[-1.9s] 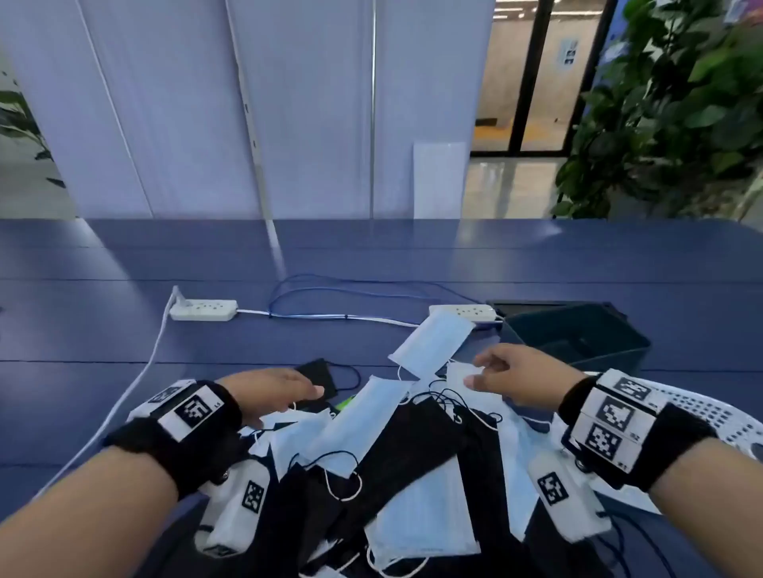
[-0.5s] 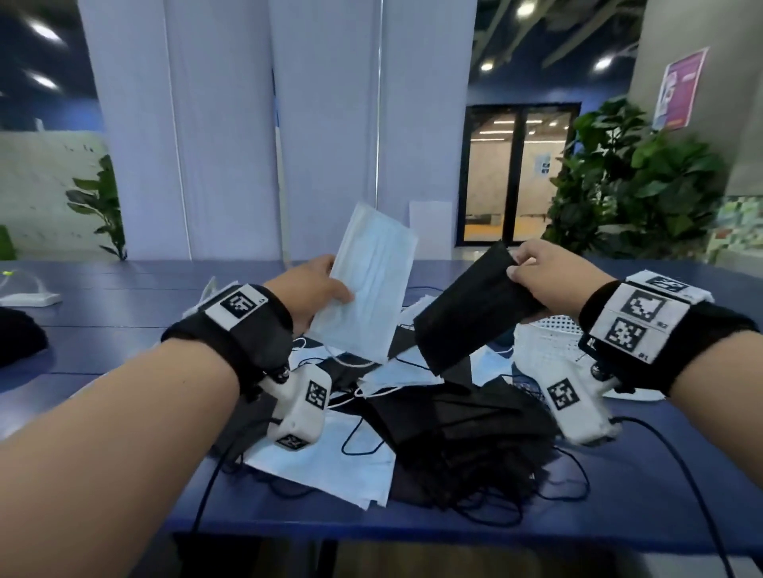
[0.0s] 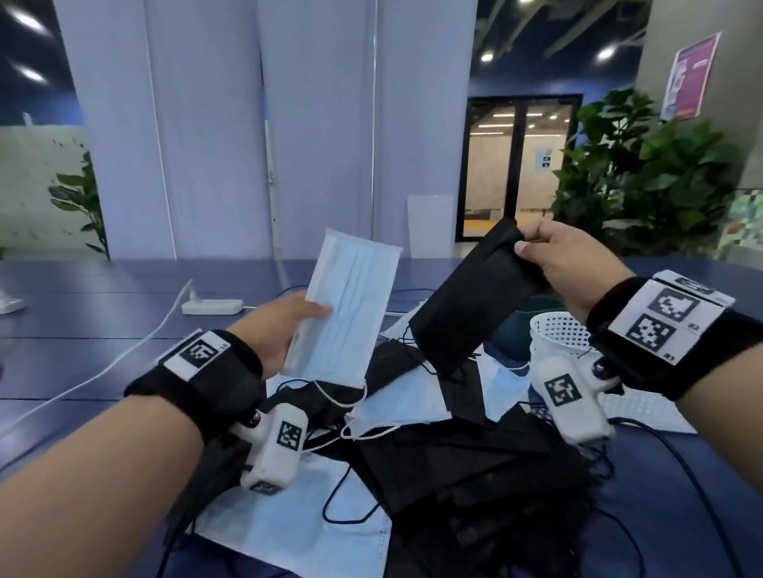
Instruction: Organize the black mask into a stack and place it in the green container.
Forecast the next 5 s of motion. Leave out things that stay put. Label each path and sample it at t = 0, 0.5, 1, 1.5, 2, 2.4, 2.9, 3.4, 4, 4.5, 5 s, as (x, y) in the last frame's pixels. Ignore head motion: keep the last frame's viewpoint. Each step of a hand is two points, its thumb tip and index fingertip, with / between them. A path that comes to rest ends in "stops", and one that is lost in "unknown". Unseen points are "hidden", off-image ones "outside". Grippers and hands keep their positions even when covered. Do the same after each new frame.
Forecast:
light blue face mask: (345, 309) (352, 280) (326, 299) (306, 352) (311, 383) (303, 385) (292, 389) stops
black face mask stack: (477, 296) (451, 385) (434, 390) (432, 394) (446, 347) (463, 301) (468, 281) (423, 328) (442, 316) (398, 330) (404, 339)
black face mask: (376, 372) (376, 372) (376, 372) (376, 372) (376, 372) (362, 373) (359, 302) (376, 328) (369, 343) hidden hidden
left hand: (330, 315)/(346, 307) (337, 284)/(353, 280) (321, 305)/(329, 297) (275, 359)/(299, 341) (350, 363)/(353, 343) (374, 379)/(356, 372) (363, 281)/(368, 270) (389, 292)/(393, 289) (357, 311)/(373, 304) (374, 261)/(411, 291) (388, 302)/(397, 297)
right hand: (513, 243)/(506, 245) (495, 344)/(483, 339) (404, 364)/(414, 353) (438, 392)/(406, 362) (446, 333)/(445, 332) (477, 284)/(481, 288) (484, 259)/(470, 254) (429, 305)/(412, 300) (450, 278)/(431, 275) (412, 283)/(405, 283) (437, 323)/(435, 326)

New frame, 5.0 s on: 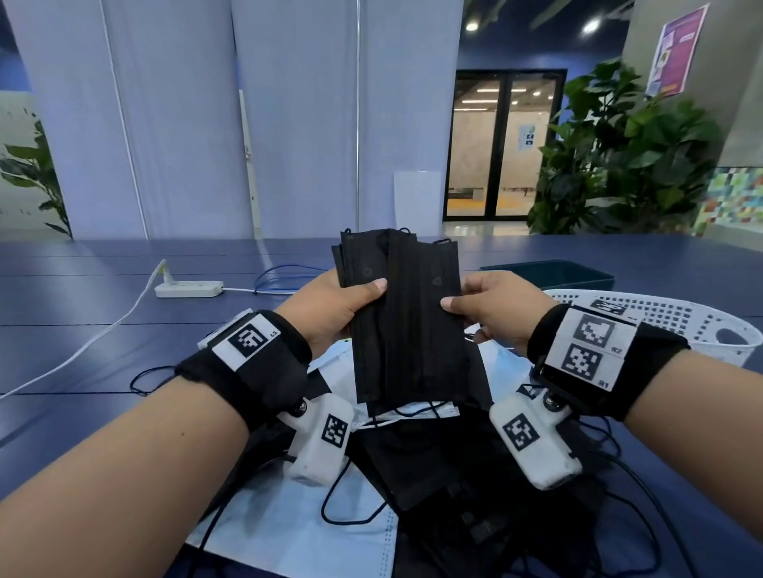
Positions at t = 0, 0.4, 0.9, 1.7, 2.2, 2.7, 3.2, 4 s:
black face mask stack: (408, 319) (400, 305) (420, 316) (392, 236) (326, 288) (340, 288) (445, 268) (427, 307)
black face mask: (467, 373) (467, 373) (467, 373) (467, 373) (460, 370) (517, 266) (513, 228) hidden
left hand: (386, 280)/(395, 274) (362, 224)/(410, 257) (434, 326)/(442, 304) (394, 243)/(399, 241) (324, 283)/(343, 286) (334, 274)/(354, 282) (430, 251)/(456, 259) (445, 294)/(444, 260)
right hand: (439, 302)/(437, 305) (425, 290)/(424, 286) (421, 286)/(435, 223) (508, 210)/(511, 194) (462, 372)/(485, 376) (514, 252)/(540, 257) (488, 270)/(472, 257) (449, 284)/(468, 242)

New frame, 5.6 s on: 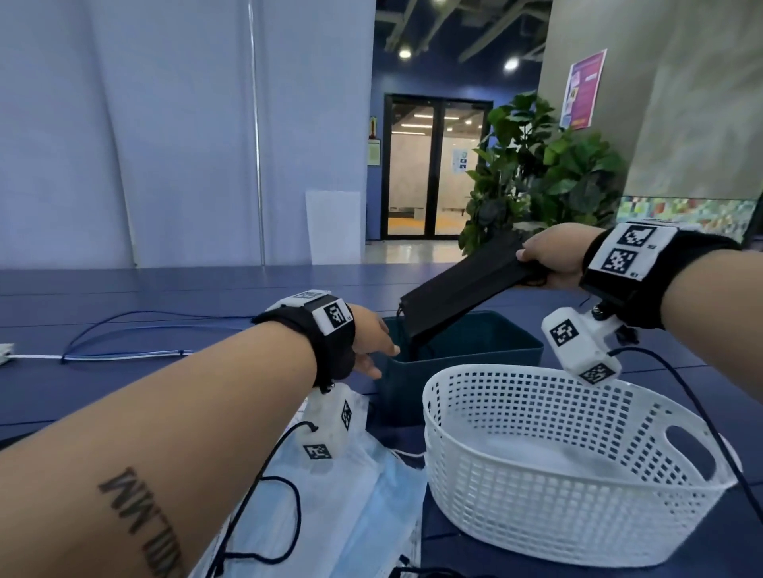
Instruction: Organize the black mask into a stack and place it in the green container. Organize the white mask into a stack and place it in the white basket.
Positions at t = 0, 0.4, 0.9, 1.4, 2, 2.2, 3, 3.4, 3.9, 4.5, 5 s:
light blue face mask stack: (328, 495) (328, 495) (328, 495) (207, 528) (73, 390) (69, 373) (118, 490) outside (42, 447) (119, 526) (95, 451)
white face mask: (308, 509) (308, 509) (308, 509) (308, 505) (355, 389) (371, 283) (75, 501) outside (11, 455) hidden hidden
left hand: (398, 349)/(385, 341) (379, 351)/(382, 339) (216, 441)/(209, 438) (152, 525)/(110, 530) outside/(38, 358) outside/(22, 342) (20, 483)/(70, 438) outside outside (8, 443)/(119, 446) outside/(70, 418)
right hand: (514, 256)/(504, 262) (504, 250)/(497, 246) (389, 391)/(389, 397) (312, 509)/(338, 501) (381, 346)/(365, 355) (390, 264)/(370, 238) (93, 432)/(88, 435) outside/(190, 546) (134, 493)/(116, 501) (85, 491)/(86, 472) (65, 479)/(94, 460)

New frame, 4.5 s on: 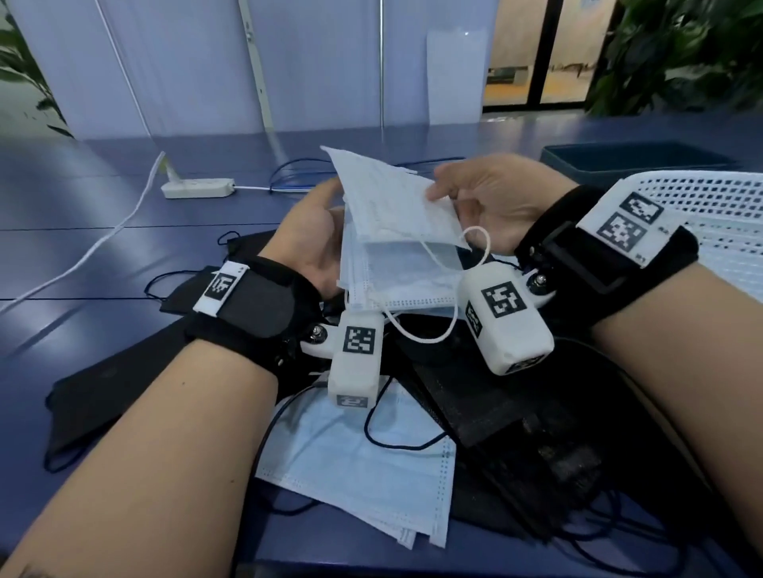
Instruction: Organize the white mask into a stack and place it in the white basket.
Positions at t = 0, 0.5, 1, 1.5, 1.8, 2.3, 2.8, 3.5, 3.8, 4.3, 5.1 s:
light blue face mask: (293, 278) (293, 278) (293, 278) (293, 278) (293, 278) (315, 271) (284, 270) (367, 159) hidden hidden hidden
light blue face mask stack: (399, 256) (381, 209) (396, 176) (425, 106) (435, 144) (444, 152) (433, 172) (428, 135) (437, 186) (458, 141) (658, 110)
left hand: (366, 176)/(408, 198) (347, 203)/(371, 180) (420, 196)/(384, 153) (315, 98)/(323, 148) (309, 254)/(283, 254) (293, 263)/(281, 259) (260, 245)/(260, 220) (370, 137)/(420, 128) (451, 133)/(469, 121) (451, 91)/(456, 66) (538, 148)/(547, 141)
right hand: (423, 203)/(436, 182) (408, 196)/(406, 197) (405, 217)/(387, 181) (438, 140)/(418, 113) (442, 140)/(424, 132) (448, 143)/(429, 136) (442, 157)/(421, 156) (444, 142)/(431, 118) (441, 134)/(451, 96) (466, 113)/(501, 18) outside

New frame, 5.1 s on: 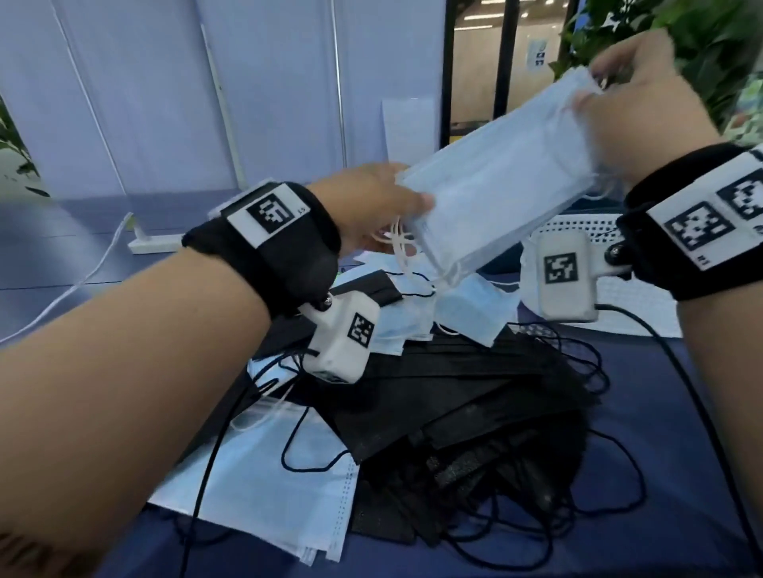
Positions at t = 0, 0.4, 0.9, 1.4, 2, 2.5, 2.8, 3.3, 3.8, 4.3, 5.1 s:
light blue face mask stack: (501, 176) (631, 187) (620, 250) (632, 309) hidden hidden hidden hidden hidden hidden hidden
light blue face mask bunch: (399, 319) (399, 319) (399, 319) (399, 319) (399, 319) (399, 319) (379, 314) (370, 262) (243, 170) (152, 180) (244, 215)
light blue face mask: (477, 310) (477, 310) (477, 310) (477, 310) (477, 310) (466, 312) (460, 302) (462, 262) (428, 162) (287, 193) (337, 239)
black face mask: (364, 292) (364, 292) (364, 292) (364, 292) (364, 292) (364, 292) (364, 292) (332, 283) (277, 281) (255, 319) hidden
left hand: (427, 205)/(434, 199) (547, 177)/(523, 179) (563, 241)/(573, 227) (594, 239)/(575, 250) (386, 253)/(377, 262) (366, 273)/(348, 269) (371, 279)/(369, 266) (351, 225)/(340, 205) (251, 152)/(250, 140) (219, 119)/(221, 108) (298, 243)/(309, 212)
right hand: (588, 87)/(591, 65) (704, 180)/(696, 176) (712, 230)/(691, 241) (669, 229)/(654, 222) (502, 274)/(488, 274) (463, 311)/(433, 283) (453, 318)/(419, 283) (449, 255)/(447, 233) (408, 92)/(413, 105) (283, 137)/(267, 124) (336, 189)/(334, 171)

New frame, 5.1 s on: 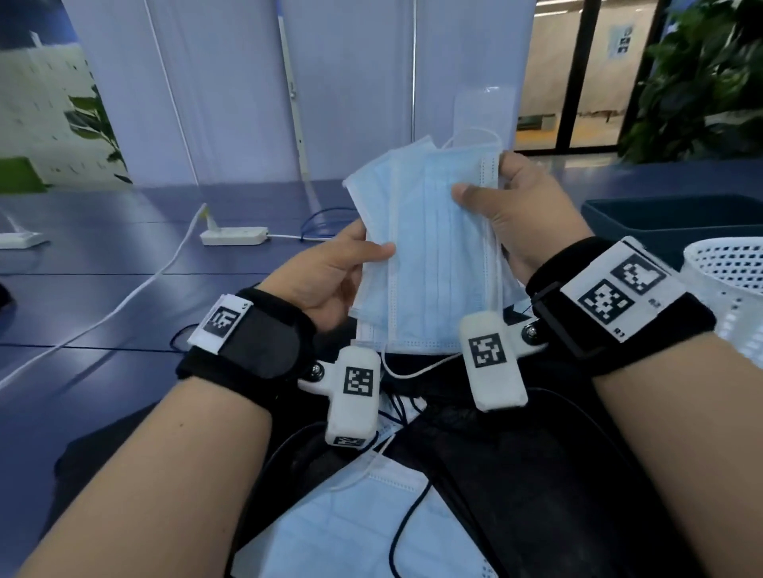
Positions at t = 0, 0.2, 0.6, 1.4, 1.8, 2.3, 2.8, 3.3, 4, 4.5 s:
light blue face mask bunch: (376, 226) (360, 222) (344, 233) (352, 239) (358, 284) (348, 229) (326, 247) (329, 250) (353, 222) (323, 257)
light blue face mask: (444, 250) (431, 246) (413, 247) (433, 245) (467, 200) (428, 251) (416, 242) (405, 254) (442, 214) (394, 246)
left hand: (401, 255)/(412, 216) (384, 270)/(397, 210) (368, 266)/(382, 215) (354, 259)/(359, 220) (357, 279)/(358, 231) (340, 244)/(357, 221) (324, 242)/(323, 235) (352, 236)/(362, 213) (348, 231)/(344, 229) (344, 174)/(376, 195)
right hand: (450, 190)/(450, 168) (432, 185)/(443, 165) (402, 228)/(405, 209) (425, 237)/(426, 213) (456, 195)/(452, 189) (424, 242)/(418, 235) (431, 185)/(431, 181) (411, 215)/(408, 209) (457, 178)/(486, 145) (416, 191)/(402, 178)

